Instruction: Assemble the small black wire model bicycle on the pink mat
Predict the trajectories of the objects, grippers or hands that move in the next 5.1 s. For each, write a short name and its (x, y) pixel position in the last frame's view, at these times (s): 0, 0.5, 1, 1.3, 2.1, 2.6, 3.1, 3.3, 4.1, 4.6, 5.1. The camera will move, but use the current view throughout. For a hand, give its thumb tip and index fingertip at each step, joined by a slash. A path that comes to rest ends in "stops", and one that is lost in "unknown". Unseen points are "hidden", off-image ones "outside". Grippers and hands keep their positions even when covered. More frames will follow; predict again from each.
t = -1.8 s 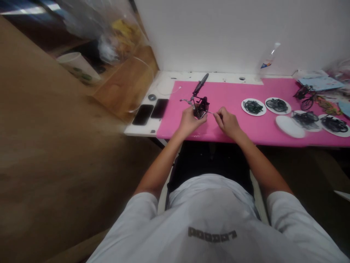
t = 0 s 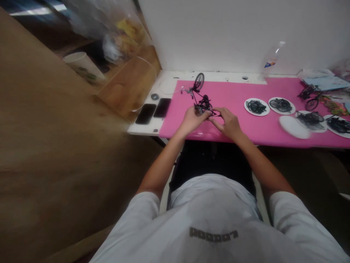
small black model bicycle: (201, 99) (204, 100) (208, 101) (211, 103) (209, 107) (208, 108) (208, 108) (208, 109) (208, 108) (206, 111) (205, 113)
left hand: (211, 112)/(210, 111) (215, 121)/(215, 113) (213, 113)/(212, 111) (213, 113)/(213, 112) (208, 107)/(208, 109) (205, 108)/(206, 110) (206, 108)/(205, 111) (205, 108)/(205, 111) (209, 109)/(206, 110) (207, 110)/(204, 99) (204, 112)/(206, 108)
right hand: (210, 119)/(211, 110) (216, 113)/(214, 110) (216, 113)/(215, 113) (215, 113)/(216, 113) (213, 115)/(214, 114) stops

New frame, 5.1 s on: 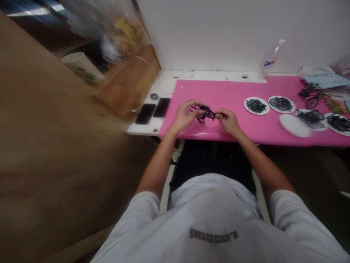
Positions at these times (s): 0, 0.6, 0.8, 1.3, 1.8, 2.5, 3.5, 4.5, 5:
small black model bicycle: (205, 112) (206, 111) (208, 111) (209, 112) (209, 112) (209, 108) (213, 113) (218, 105) (219, 103)
small thin screwdriver: (224, 115) (224, 118) (227, 122) (225, 122) (224, 121) (224, 122) (223, 122) (252, 102) (251, 102)
left hand: (203, 111)/(205, 107) (202, 112)/(207, 109) (205, 112)/(208, 108) (204, 112)/(209, 109) (204, 111)/(209, 110) (206, 111)/(209, 106) (208, 113)/(215, 109) (209, 111)/(203, 111) (213, 111)/(211, 109)
right hand: (214, 115)/(212, 116) (208, 120)/(212, 112) (212, 116)/(214, 110) (211, 117)/(212, 108) (212, 116)/(211, 110) (213, 115)/(214, 107) (211, 115)/(209, 113) (237, 97)/(235, 101) (240, 97)/(240, 104)

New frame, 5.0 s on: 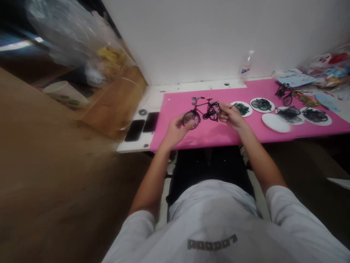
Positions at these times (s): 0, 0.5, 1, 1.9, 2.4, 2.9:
small black model bicycle: (202, 112) (207, 112) (207, 117) (207, 123) (208, 126) (212, 108)
small thin screwdriver: (231, 107) (231, 107) (232, 107) (229, 109) (226, 111) (220, 116)
left hand: (197, 120)/(196, 118) (204, 133)/(202, 122) (199, 124)/(201, 119) (203, 126)/(203, 126) (205, 130)/(204, 126) (217, 115)/(214, 110)
right hand: (220, 104)/(223, 110) (220, 102)/(226, 111) (222, 105)/(225, 110) (216, 109)/(221, 115) (213, 111)/(216, 116) (213, 116)/(214, 119)

